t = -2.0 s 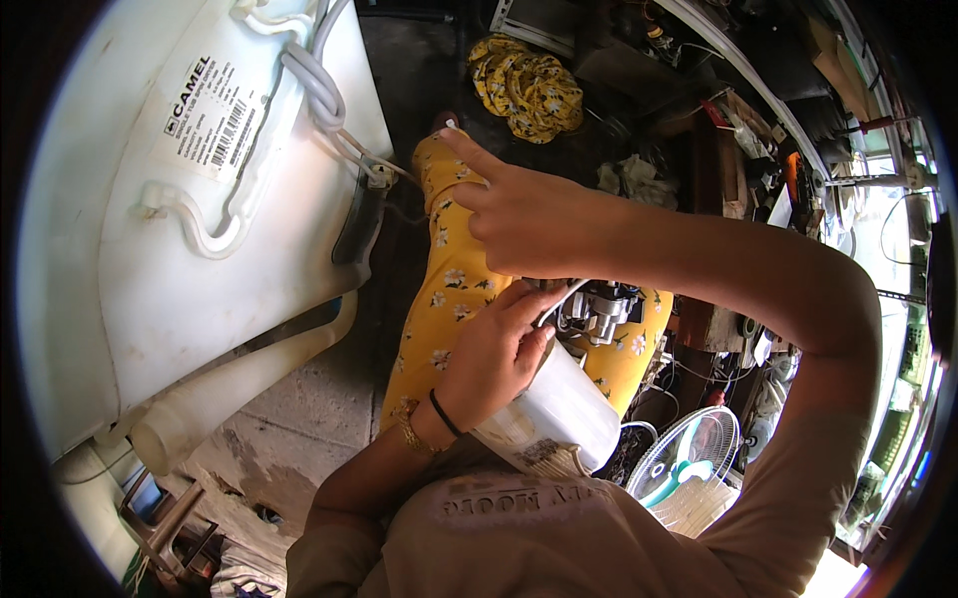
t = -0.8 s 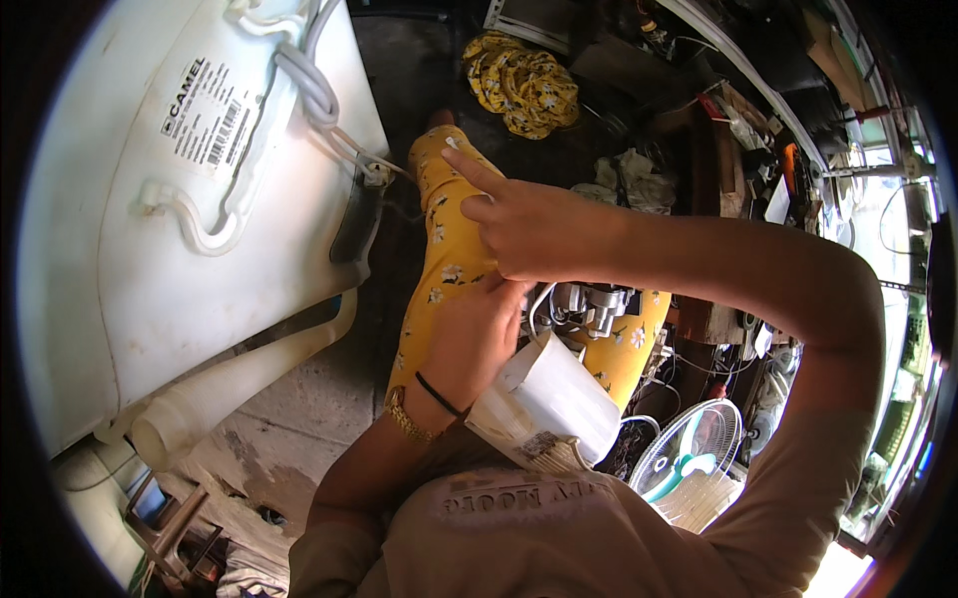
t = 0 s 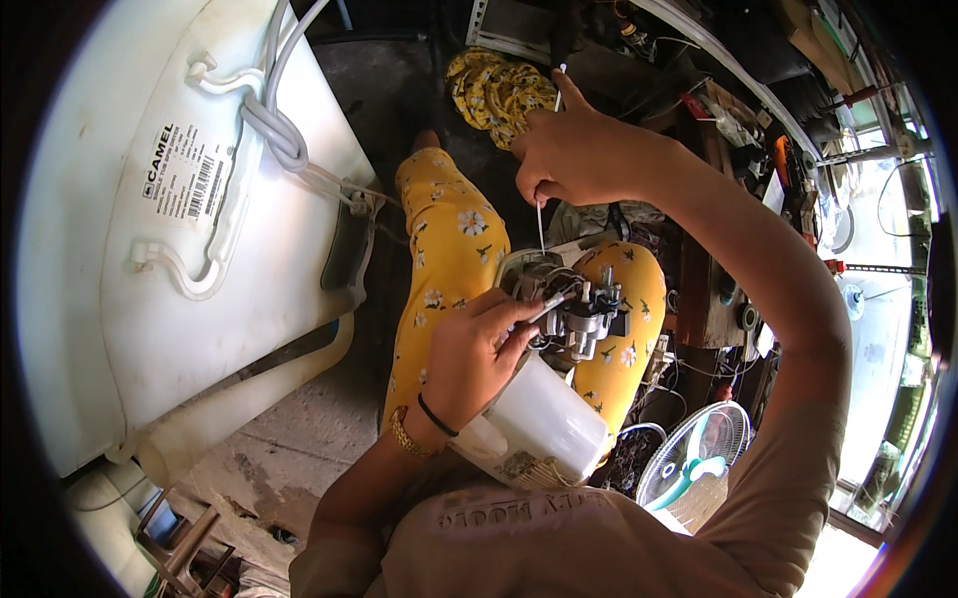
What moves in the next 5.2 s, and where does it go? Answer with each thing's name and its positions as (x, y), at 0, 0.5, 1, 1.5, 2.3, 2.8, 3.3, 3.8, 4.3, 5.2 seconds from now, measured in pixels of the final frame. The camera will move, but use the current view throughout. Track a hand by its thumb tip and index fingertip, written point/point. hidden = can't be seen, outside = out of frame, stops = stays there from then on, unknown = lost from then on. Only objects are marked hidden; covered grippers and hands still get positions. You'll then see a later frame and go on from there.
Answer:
white cable tie: (540, 221) (528, 233) (548, 218) (549, 241) (545, 245) (541, 240) (541, 227) (549, 229) (545, 231) (544, 236)
left hand: (530, 332)/(536, 305) (533, 326)/(538, 306) (533, 304)/(523, 294) (541, 288)/(548, 267) (538, 300)/(556, 285) (537, 299)/(539, 285) (530, 295)/(540, 256) (524, 294)/(547, 238) (527, 292)/(547, 234) (541, 293)/(559, 262)
right hand: (544, 195)/(548, 203) (537, 211)/(537, 220) (559, 184)/(550, 198) (556, 217)/(553, 227) (558, 263)/(541, 262) (554, 223)/(546, 219) (562, 191)/(558, 189) (564, 195)/(559, 194) (564, 200)/(558, 198) (553, 219)/(545, 216)

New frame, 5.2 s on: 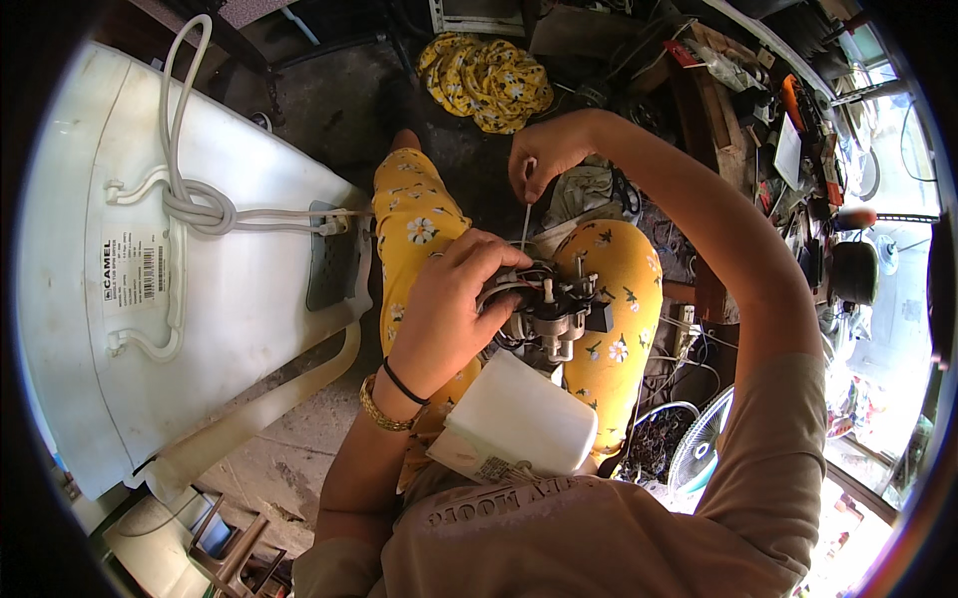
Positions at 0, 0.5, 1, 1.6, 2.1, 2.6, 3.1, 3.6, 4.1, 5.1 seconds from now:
white cable tie: (525, 224) (524, 224) (520, 222) (513, 218) (519, 218) (521, 222) (520, 238) (533, 236) (536, 235) (494, 219)
left hand: (509, 294)/(521, 260) (508, 290)/(521, 281) (516, 281)/(510, 272) (525, 248)/(506, 212) (528, 238)/(500, 203) (526, 236)/(497, 202) (527, 236)/(506, 198) (530, 254)/(522, 244) (534, 256)/(521, 252) (506, 291)/(496, 287)
right hand: (531, 205)/(525, 201) (528, 205)/(522, 200) (521, 250)/(515, 237) (520, 184)/(506, 195) (527, 186)/(515, 195) (527, 192)/(516, 199) (522, 219)/(519, 220) (541, 222)/(542, 227) (535, 215)/(539, 223) (507, 233)/(520, 230)

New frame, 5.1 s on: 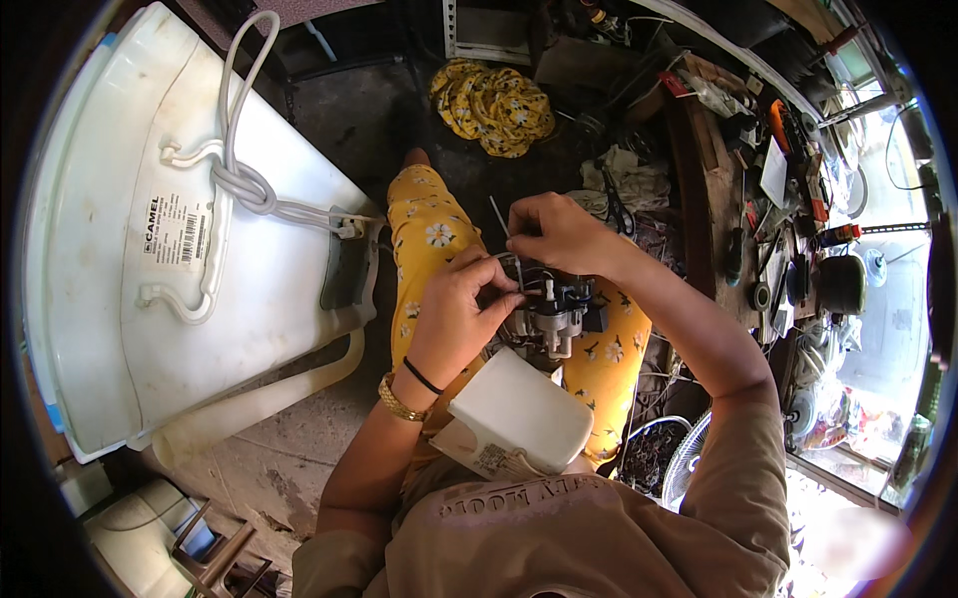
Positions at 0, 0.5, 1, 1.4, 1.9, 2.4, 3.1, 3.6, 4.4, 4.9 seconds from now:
metal fan motor assembly: (548, 309) (550, 308) (550, 310) (549, 310) (552, 310) (555, 311) (542, 311) (527, 305) (539, 305) (555, 299)
white cable tie: (504, 229) (518, 208) (514, 213) (513, 215) (534, 198) (544, 202) hidden hidden (535, 285) (540, 270)
left hand: (513, 293)/(505, 289) (525, 262)/(513, 261) (515, 285)/(511, 273) (510, 287)/(502, 278) (516, 283)/(503, 275) (512, 283)/(500, 278) (503, 285)/(494, 269) (479, 313)/(464, 308) (497, 323)/(479, 322) (516, 273)/(524, 242)
right hand: (515, 242)/(526, 240) (520, 219)/(525, 222) (516, 244)/(524, 244) (513, 239)/(525, 238) (523, 223)/(526, 233) (540, 220)/(551, 241) (736, 219)/(724, 208) (634, 280)/(635, 278) (615, 217)/(622, 209) (618, 220)/(625, 221)

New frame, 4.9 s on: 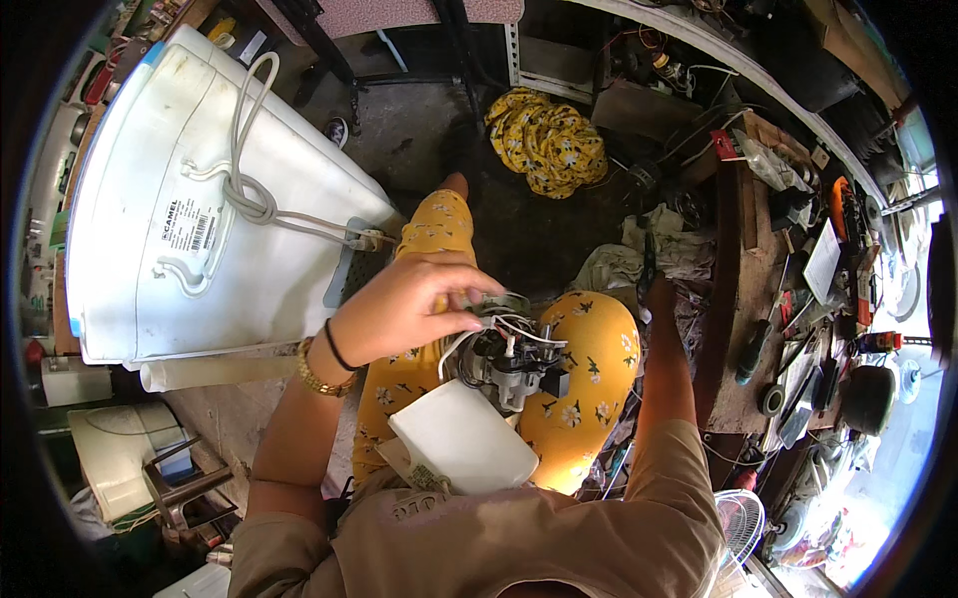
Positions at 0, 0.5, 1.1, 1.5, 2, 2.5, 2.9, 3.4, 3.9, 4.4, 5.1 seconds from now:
metal fan motor assembly: (506, 359) (504, 362) (497, 357) (500, 361) (508, 355) (505, 339) (494, 333) (486, 331) (484, 334) (488, 337) (492, 340)
white cable tie: (516, 324) (519, 257) (532, 249) (533, 253) hidden hidden hidden hidden hidden hidden hidden
dark-handled scissors: (647, 269) (660, 316) (544, 385) (565, 392) (682, 348) (641, 358) hidden hidden hidden hidden hidden
white paper sheet: (822, 262) (822, 262) (822, 262) (822, 262) (822, 262) (822, 262) (822, 262) (822, 262) (822, 262) (804, 246) (798, 240)
left hand: (478, 324)/(493, 296) (496, 301)/(494, 301) (506, 290)/(501, 283) (513, 287)/(508, 280) (455, 343)/(460, 333) (469, 361)/(460, 355) (458, 358)/(453, 347) (449, 363)/(437, 360) (449, 369)/(439, 361) (451, 372)/(443, 366) (454, 377)/(445, 371)
right hand: (647, 281)/(654, 282) (656, 353)/(668, 308) (597, 430)/(598, 363) (595, 402)/(596, 364) (678, 362)/(691, 344) (634, 347)/(638, 350) (638, 357)/(641, 351) (826, 304)/(827, 293) (810, 294)/(813, 283) (803, 292)/(803, 283) (795, 290)/(796, 283)

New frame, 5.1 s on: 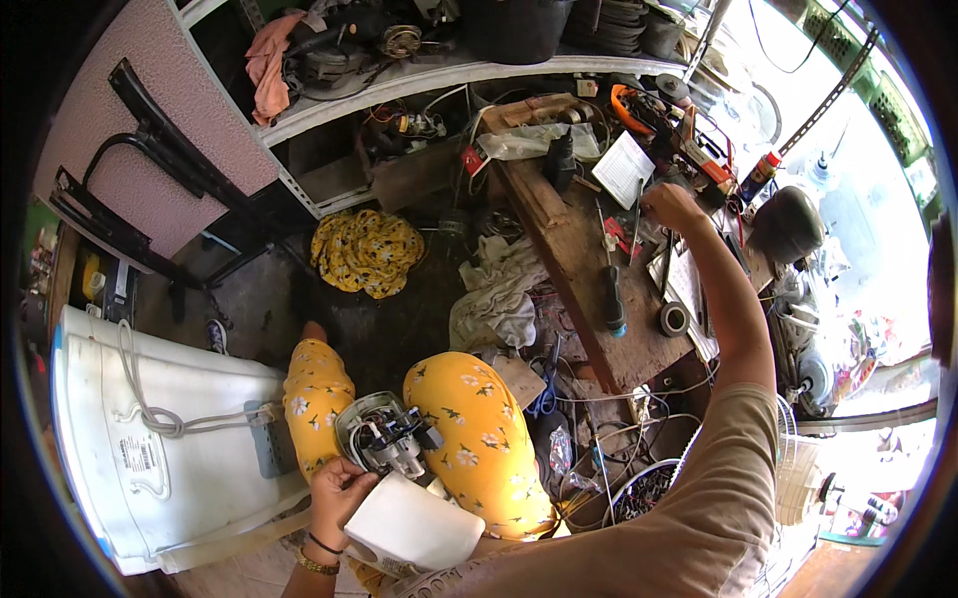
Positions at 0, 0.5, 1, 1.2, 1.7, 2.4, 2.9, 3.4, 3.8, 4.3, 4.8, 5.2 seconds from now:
metal fan motor assembly: (385, 435) (383, 436) (383, 436) (386, 434) (384, 437) (384, 437) (385, 437) (388, 438) (390, 440) (354, 484) (384, 445) (388, 440)
thin black tie wire: hidden hidden hidden hidden hidden hidden hidden hidden hidden (359, 466) (442, 475) (443, 479)
left hand: (374, 477)/(363, 476) (374, 477)/(363, 477) (374, 478)/(361, 478) (375, 476)/(362, 476) (373, 478)/(361, 478) (374, 479)/(362, 476) (374, 477)/(363, 476) (375, 478)/(364, 476) (380, 479)/(370, 474) (347, 471)/(337, 470) (347, 465)/(340, 445) (364, 468)/(356, 447)
right hand: (650, 211)/(646, 204) (653, 202)/(651, 204) (656, 193)/(652, 192) (659, 197)/(655, 190) (648, 196)/(646, 196) (647, 200)/(645, 200) (648, 201)/(648, 200) (649, 202)/(646, 198) (680, 142)/(670, 141) (373, 464)/(365, 455) (470, 486)/(473, 480) (470, 491)/(474, 486)

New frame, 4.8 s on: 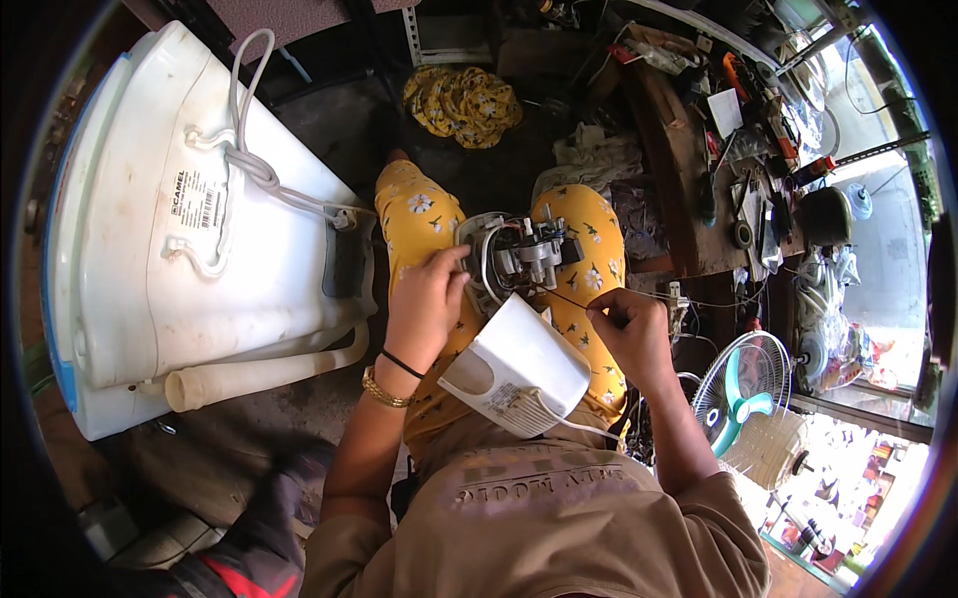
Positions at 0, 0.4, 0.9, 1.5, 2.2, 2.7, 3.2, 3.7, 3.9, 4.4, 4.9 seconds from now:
thin black tie wire: (566, 299) (565, 304) (545, 293) (534, 294) (511, 288) (514, 285) (515, 283) (516, 285) (516, 287) (520, 291) (503, 284)
left hand: (462, 275)/(462, 250) (473, 284)/(472, 258) (474, 283)/(475, 256) (472, 299)/(467, 292) (498, 290)/(491, 283) (506, 290)/(498, 281) (510, 289)/(503, 280) (511, 290)/(504, 281) (510, 291)/(503, 281) (496, 292)/(494, 279) (499, 293)/(489, 273)
right hand: (596, 313)/(597, 308) (594, 318)/(595, 316) (568, 300)/(570, 294) (553, 298)/(560, 295) (530, 289)/(530, 277) (532, 285)/(529, 275) (528, 288)/(528, 276) (528, 290)/(528, 277) (530, 295)/(529, 283) (549, 312)/(549, 312) (535, 297)/(524, 283)

